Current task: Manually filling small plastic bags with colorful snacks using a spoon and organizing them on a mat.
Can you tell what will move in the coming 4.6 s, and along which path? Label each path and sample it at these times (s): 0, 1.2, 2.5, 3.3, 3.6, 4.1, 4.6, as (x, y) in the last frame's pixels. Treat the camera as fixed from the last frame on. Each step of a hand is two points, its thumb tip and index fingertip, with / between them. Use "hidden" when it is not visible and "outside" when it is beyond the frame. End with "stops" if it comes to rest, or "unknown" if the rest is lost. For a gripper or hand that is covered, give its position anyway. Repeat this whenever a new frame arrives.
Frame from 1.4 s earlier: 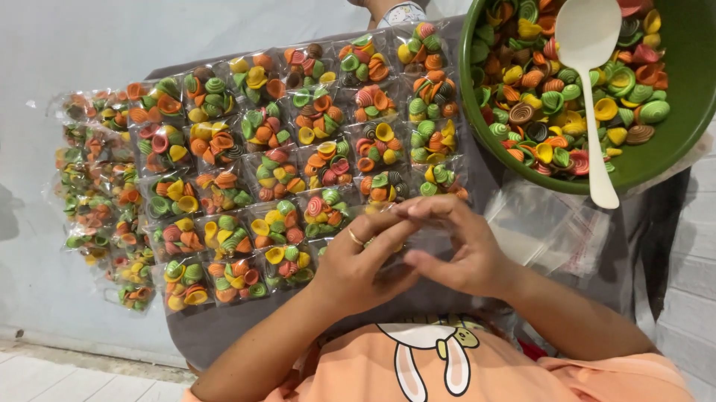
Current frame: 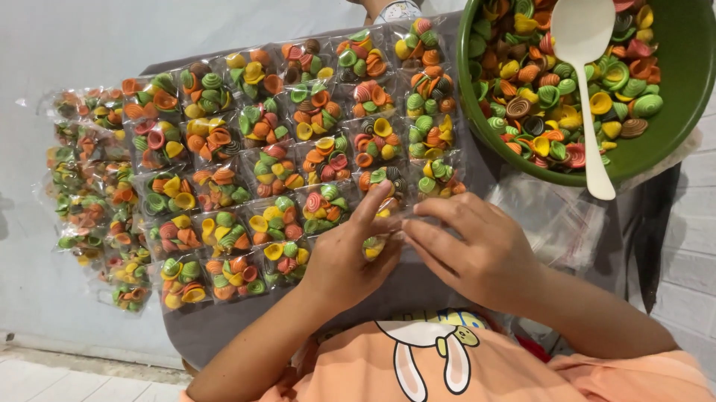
white plastic spoon: (582, 76) (582, 76) (582, 76) (648, 99) (693, 44) (678, 45) (652, 63)
small clear plastic bag: (392, 223) (395, 217) (395, 223) (365, 202) stops
left hand: (396, 241)/(383, 184) (377, 217)/(375, 183) (408, 247)/(405, 197) (353, 216)/(370, 186) (361, 218)/(374, 187) (364, 221)/(373, 190) (362, 220)/(367, 190)
right hand: (418, 239)/(410, 222) (416, 253)/(405, 224) (441, 257)/(414, 212) (682, 193)/(692, 151) outside outside outside

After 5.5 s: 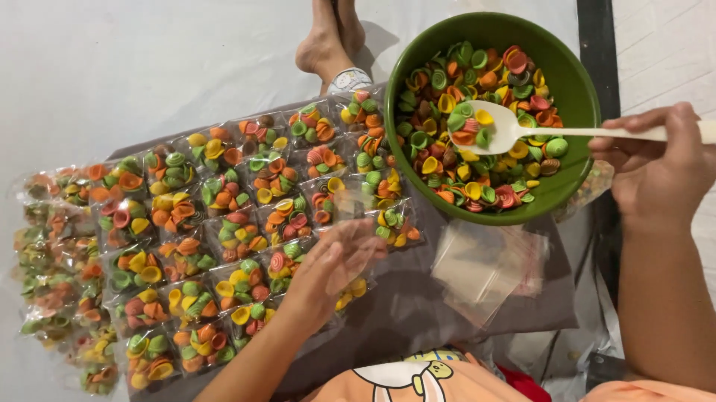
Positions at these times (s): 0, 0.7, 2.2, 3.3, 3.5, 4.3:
white plastic spoon: (546, 132) (545, 138) (512, 125) (506, 140) (558, 123) (569, 111)
small clear plastic bag: (354, 229) (373, 218) (285, 212) (328, 224) stops
left hand: (340, 246)/(369, 225) (363, 227)/(384, 205) (310, 229)/(298, 180) (345, 262)/(336, 203) (343, 264)/(337, 208) (348, 265)/(345, 211)
right hand: (681, 111)/(646, 129) (710, 126)/(664, 147) (633, 172)/(619, 171) (551, 213)/(554, 199) (620, 183)/(615, 182) outside/(671, 105)

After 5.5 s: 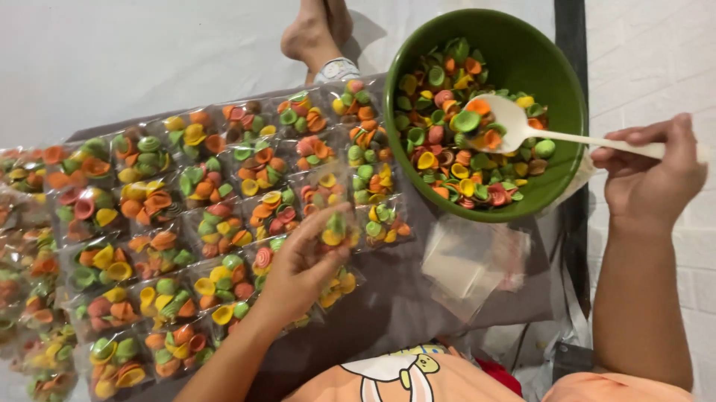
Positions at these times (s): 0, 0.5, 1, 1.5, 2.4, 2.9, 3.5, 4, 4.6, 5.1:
white plastic spoon: (548, 135) (549, 128) (557, 135) (519, 152) (481, 140) (499, 123) (540, 98) (534, 106) (546, 104) (522, 92)
small clear plastic bag: (333, 214) (331, 214) (344, 213) (365, 234) (370, 236) (381, 208) (425, 90) (423, 90) (410, 91) (344, 138)
left hand: (346, 255)/(350, 205) (341, 252)/(338, 197) (353, 261)/(347, 199) (360, 276)/(369, 219) (358, 291)/(367, 225) (382, 236)/(387, 192) (436, 102)/(418, 79) (418, 100)/(414, 73) (412, 89)/(416, 69) (337, 167)/(344, 102)
right hand: (687, 121)/(649, 142) (661, 131)/(644, 138) (693, 128)/(655, 146) (676, 117)/(630, 147) (646, 94)/(602, 95) (689, 49)/(632, 87) (705, 59)/(655, 99) (684, 69)/(640, 104) (701, 67)/(654, 102) (624, 117)/(616, 96)

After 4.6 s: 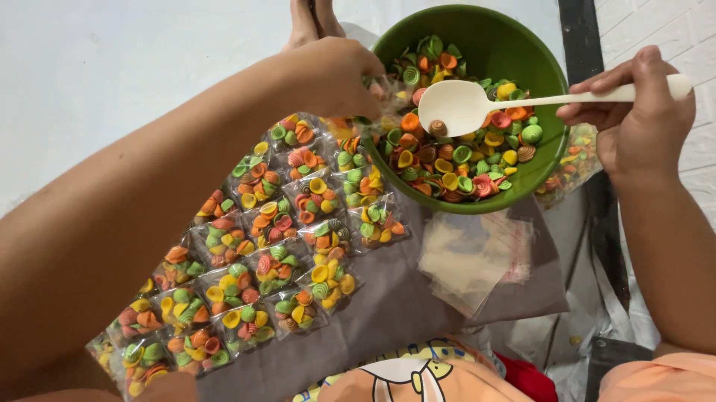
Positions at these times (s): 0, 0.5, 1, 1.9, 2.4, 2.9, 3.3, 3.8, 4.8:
white plastic spoon: (515, 104) (492, 95) (500, 109) stops
small clear plastic bag: (371, 109) (284, 167) (247, 244) (304, 261) (302, 260) (308, 261) (312, 266) (306, 266) (375, 259)
left hand: (371, 108)/(376, 88) (286, 192)/(291, 131) (248, 246)/(257, 221) (328, 293)/(313, 240) (304, 269)/(303, 249) (296, 265)/(296, 241) (279, 261)/(281, 260) (319, 282)/(307, 243) (183, 289)/(83, 317)
right hand: (654, 50)/(613, 91) (590, 108)/(580, 89) (448, 264)/(453, 190) (338, 247)/(343, 241) (339, 253)/(337, 244) (344, 252)/(334, 232) (355, 253)/(339, 252) (349, 249)/(325, 263) (400, 274)/(392, 238)

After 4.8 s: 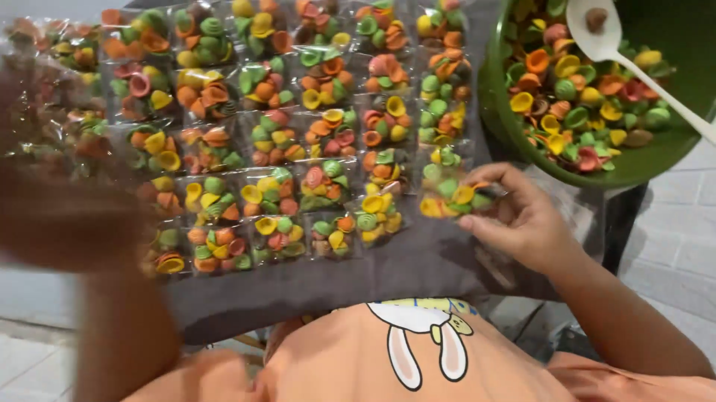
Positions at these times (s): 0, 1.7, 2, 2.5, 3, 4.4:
small clear plastic bag: (453, 199) (459, 227) stops
small clear plastic bag: hidden (517, 235) (512, 234) (459, 234) (450, 225) (484, 228)
left hand: (201, 176)/(92, 174) (269, 198)/(250, 164) (457, 275)/(464, 253) (469, 228)/(476, 218) (453, 224)/(447, 216) (460, 237)/(470, 164)
right hand: (464, 222)/(470, 183) (516, 248)/(527, 232) (526, 259)/(532, 242) (461, 286)/(492, 239) (458, 244)/(499, 197) (525, 241)/(527, 220)

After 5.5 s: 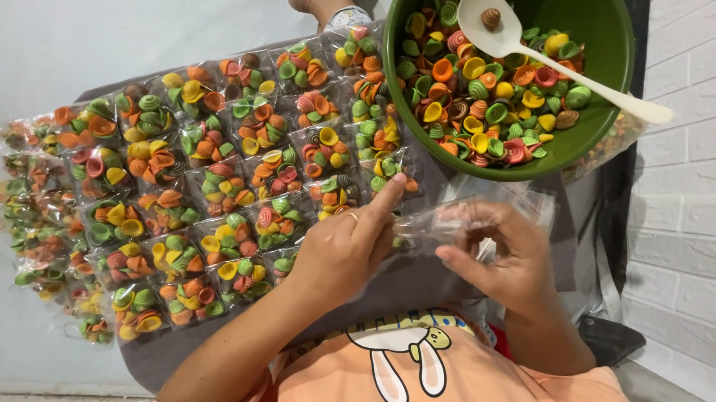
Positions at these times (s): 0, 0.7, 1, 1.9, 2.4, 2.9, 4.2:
white plastic spoon: (536, 56) (536, 56) (536, 56) (536, 56) (553, 38) (582, 7) (549, 102)
small clear plastic bag: (423, 228) (405, 247) (400, 240) (407, 227) (404, 198) (391, 178) (395, 157)
left hand: (388, 220)/(396, 175) (407, 299)/(419, 189) (406, 287)/(416, 183) (412, 263)/(419, 202) (382, 236)/(403, 195) (370, 222)/(393, 182) (383, 189)/(396, 156)
right hand: (442, 255)/(453, 218) (444, 285)/(432, 275) (430, 289)/(430, 256) (442, 250)/(426, 225) (592, 106)/(603, 69) (658, 28)/(637, 9) (644, 109)/(607, 97)

